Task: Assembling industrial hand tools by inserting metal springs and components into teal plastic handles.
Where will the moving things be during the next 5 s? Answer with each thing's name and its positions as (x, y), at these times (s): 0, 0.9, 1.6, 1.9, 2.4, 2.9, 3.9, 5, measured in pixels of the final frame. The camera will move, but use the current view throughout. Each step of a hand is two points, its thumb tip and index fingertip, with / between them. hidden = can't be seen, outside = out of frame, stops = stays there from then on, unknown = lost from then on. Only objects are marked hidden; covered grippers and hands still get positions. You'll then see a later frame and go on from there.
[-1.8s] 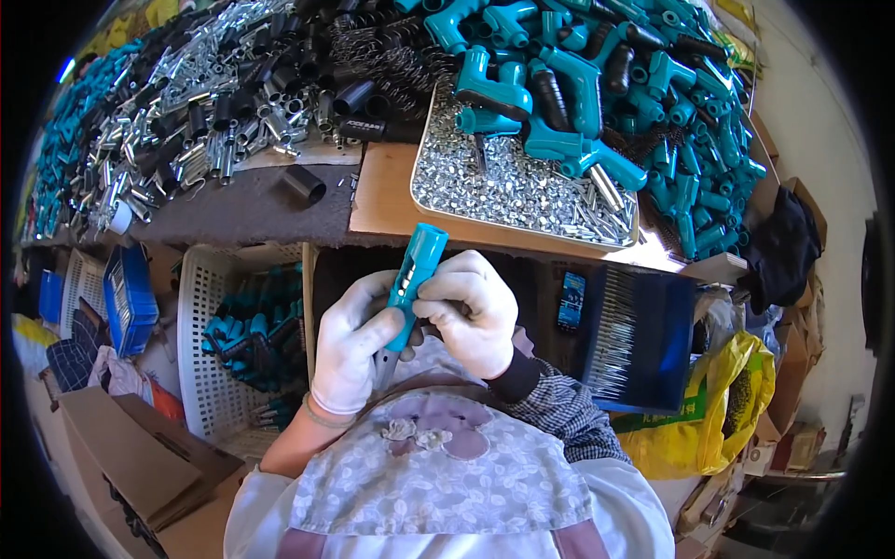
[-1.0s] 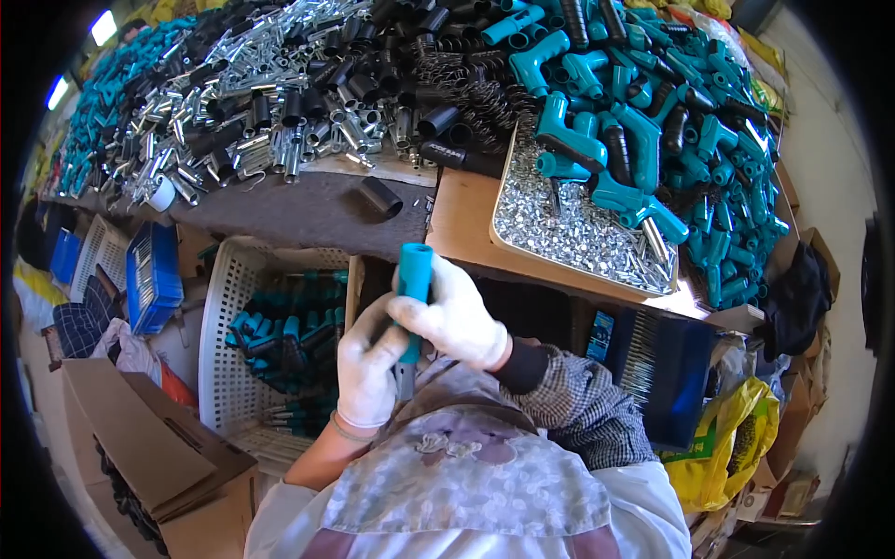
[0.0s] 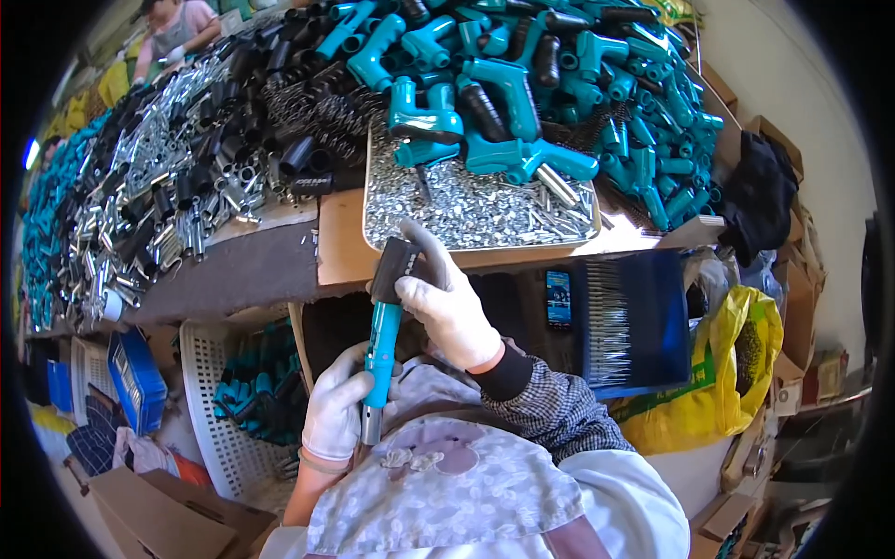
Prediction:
teal barrel housing with metal tube: (382, 352) (420, 375) (432, 367) (419, 381) (374, 374) (350, 380) (356, 439) hidden
black plastic sleeve: (393, 270) (441, 358) (456, 347) (450, 369) (396, 350) (371, 352) (403, 417) (376, 375)
dark coil spring: hidden hidden hidden hidden (426, 310) (402, 313) hidden hidden
teal pistol handle with black grip: (418, 122) (418, 122) (418, 122) (418, 122) (415, 116) (487, 306) (467, 343) (405, 348)
left hand: (367, 374)/(383, 349) (446, 383)/(440, 343) (461, 371)/(452, 327) (448, 393)/(436, 338) (420, 380)/(386, 322) (397, 387)/(365, 329) (394, 436)/(410, 412) (387, 391)/(371, 376)
right hand: (401, 284)/(404, 228) (632, 229)/(630, 225) (583, 267)/(583, 250) (455, 339)/(455, 325) (416, 140)/(423, 104) (489, 314)/(453, 280) (461, 399)/(422, 403) (447, 367)/(421, 335)

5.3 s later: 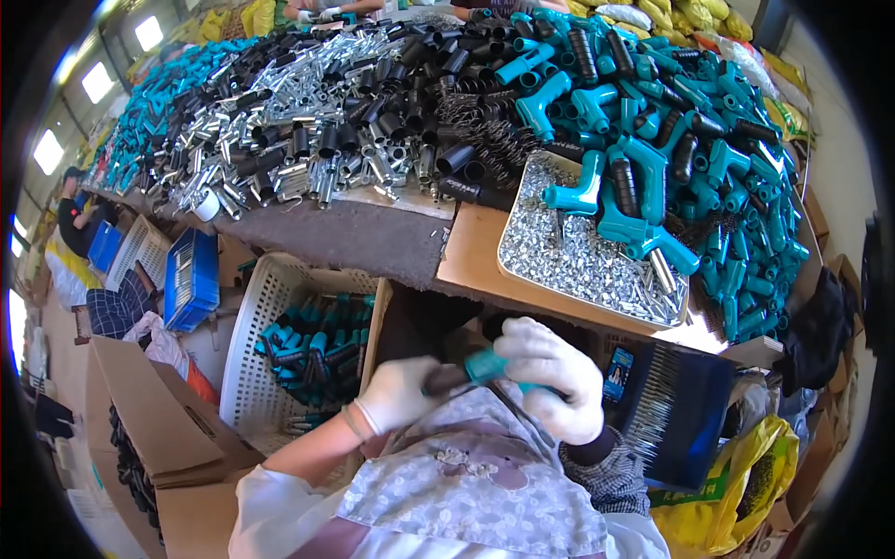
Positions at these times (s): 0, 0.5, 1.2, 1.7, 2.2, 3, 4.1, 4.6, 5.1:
teal barrel housing with metal tube: hidden hidden (473, 341) (490, 353) (492, 365) (510, 387) (511, 384) (493, 376) (496, 370)
black plastic sleeve: (445, 379) (417, 361) (500, 376) hidden hidden hidden hidden hidden hidden
teal pistol handle with black grip: (506, 368) (475, 334) (529, 416) (547, 404) (566, 391) hidden (595, 385) (602, 388) (610, 375)
steel nozzle piece: hidden hidden hidden (393, 218) (438, 318) (471, 380) (460, 362) (440, 360) (441, 354)
left hand: (446, 396)/(437, 377) (440, 390)/(434, 371) (416, 236)/(427, 212) (402, 220)/(400, 216) (444, 328)/(444, 306) (454, 389)/(467, 368) (463, 380)/(468, 353) (445, 376)/(443, 354) (450, 366)/(442, 346)
right hand: (530, 392)/(513, 362) (536, 378)/(511, 355) (484, 372)/(482, 359) (479, 372)/(477, 332) (480, 373)/(485, 334) (494, 399)/(492, 380) (493, 399)/(497, 372) (472, 391)/(486, 369) (474, 385)/(492, 364)

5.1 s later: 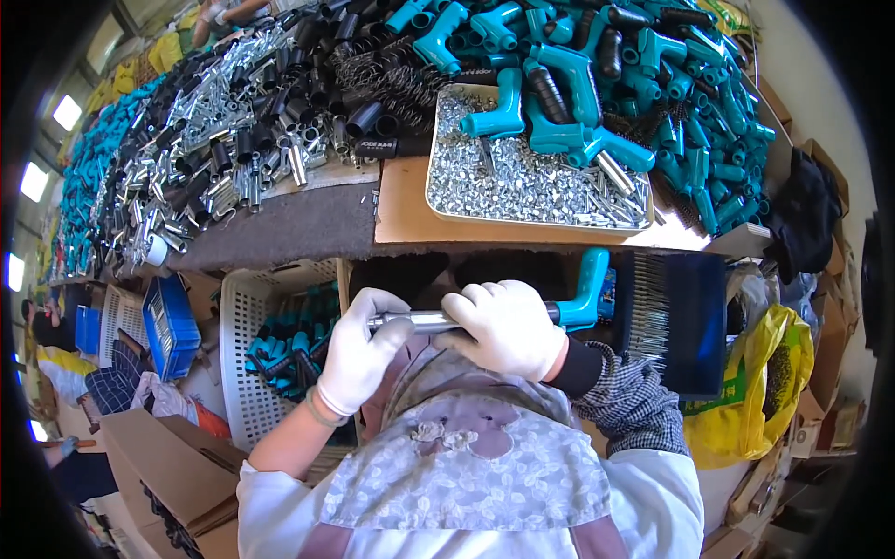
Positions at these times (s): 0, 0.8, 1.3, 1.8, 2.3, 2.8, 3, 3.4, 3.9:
teal barrel housing with metal tube: (461, 323) hidden hidden hidden hidden (448, 314) (447, 305) hidden hidden
black plastic sleeve: hidden hidden hidden hidden hidden (420, 335) (435, 317) hidden hidden
teal pistol handle with black grip: (585, 300) (532, 370) (532, 351) (533, 332) (533, 315) (400, 360) (431, 335) (442, 330) (438, 330)
steel nozzle piece: (399, 321) (431, 319) (490, 392) (472, 399) (454, 334) (459, 302) hidden hidden hidden
left hand: (410, 331)/(398, 313) (450, 364)/(433, 307) (466, 410)/(487, 399) (460, 411)/(475, 397) (448, 385)/(454, 327) (407, 370)/(404, 333) (426, 355)/(427, 317) (440, 347)/(437, 320) (441, 347)/(436, 318)
right hand: (443, 344)/(456, 317) (478, 358)/(470, 355) (483, 422)/(480, 405) (479, 432)/(468, 412) (456, 368)/(449, 354) (478, 263)/(462, 274) (444, 279)/(441, 283) (439, 259)/(435, 262) (423, 261)/(420, 262)

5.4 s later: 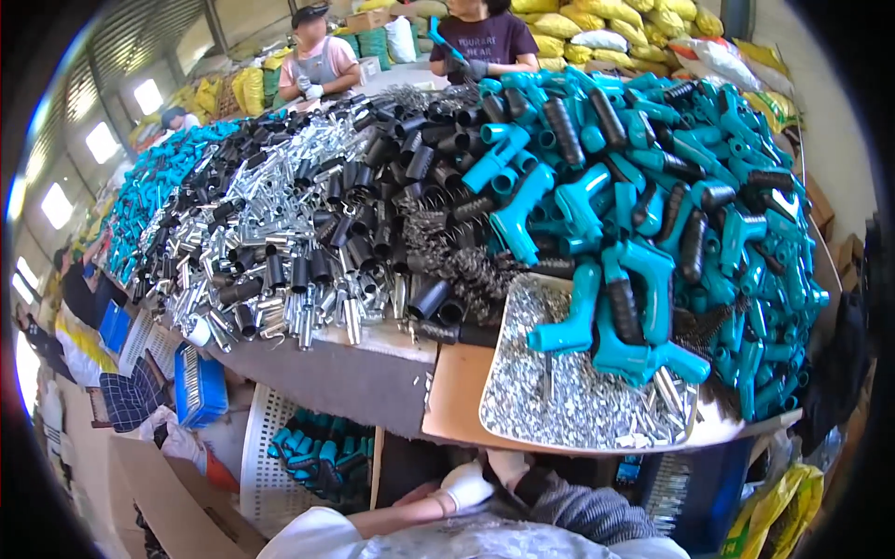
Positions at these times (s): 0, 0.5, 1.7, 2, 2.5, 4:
teal pistol handle with black grip: hidden hidden hidden (427, 460) (293, 455) hidden
left hand: (496, 475)/(492, 467) (501, 472)/(497, 468) (498, 471)/(494, 461) (431, 484)/(430, 452) (305, 475)/(301, 454) (380, 419)/(375, 410)
right hand: (478, 431)/(479, 422) (481, 437)/(482, 426) (479, 432)/(482, 426) (529, 432)/(527, 423) (490, 490)/(479, 483) (556, 406)/(555, 396)

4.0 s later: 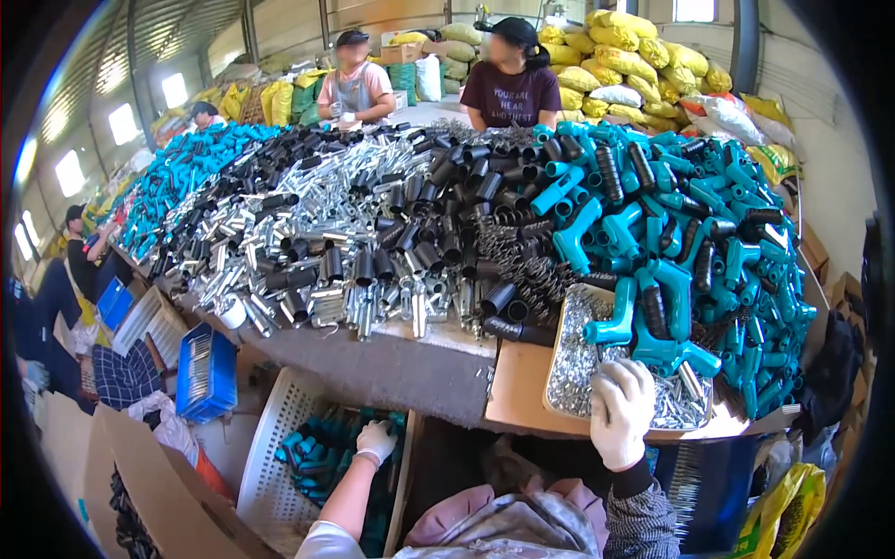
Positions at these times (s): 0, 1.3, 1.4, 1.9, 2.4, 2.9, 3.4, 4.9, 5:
shiny steel tube: (418, 314) (418, 314) (418, 314) (418, 314) (418, 314) hidden hidden (472, 411) (471, 426)
left hand: (395, 435)/(389, 426) (334, 466)/(333, 457) (345, 466)/(342, 449) (367, 475)/(366, 463) (415, 382)/(423, 360) (429, 312)/(427, 313) (421, 287)/(425, 278) (416, 450)/(425, 427) (422, 461)/(433, 442)
right hand: (597, 393)/(598, 383) (586, 392)/(586, 381) (587, 392)/(587, 382) (577, 420)/(579, 408) (471, 424)/(466, 413) (472, 424)/(467, 414) (471, 422)/(467, 413) (474, 423)/(474, 401) (476, 436)/(474, 419)

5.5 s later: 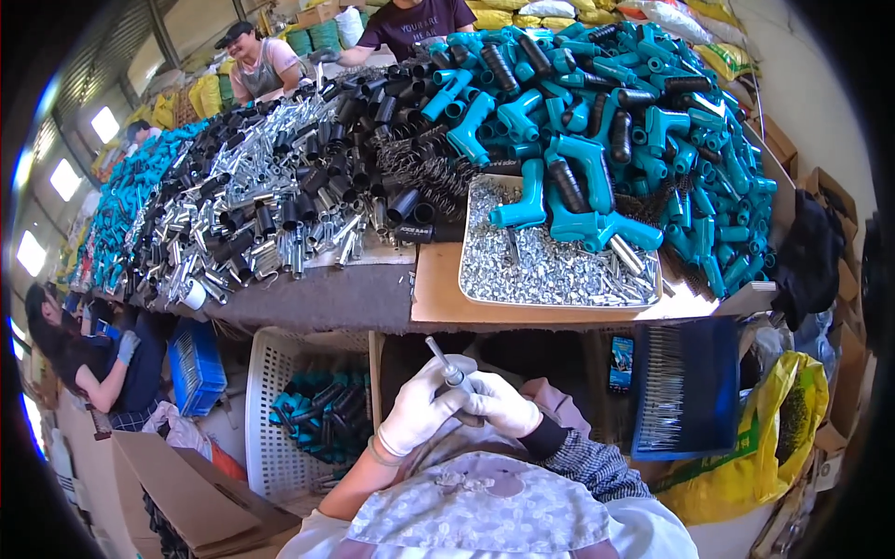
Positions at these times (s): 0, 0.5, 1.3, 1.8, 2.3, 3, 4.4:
shiny steel tube: (463, 383) (496, 335) (484, 288) (487, 289) (479, 291) (476, 288) hidden
steel piston rod: (445, 362) (475, 323) (465, 275) (466, 277) (460, 279) (458, 276) (472, 275)
left hand: (466, 395)/(466, 367) (375, 273)/(375, 261) (381, 270)/(381, 264) (382, 270)/(383, 264) (375, 272)/(376, 268) (373, 272)/(374, 269) (475, 114)/(484, 94)
right hand: (467, 402)/(451, 403) (484, 356)/(475, 325) (475, 296)/(496, 288) (475, 298)/(498, 291) (468, 297)/(490, 287) (465, 300)/(491, 288) (476, 293)/(498, 286)

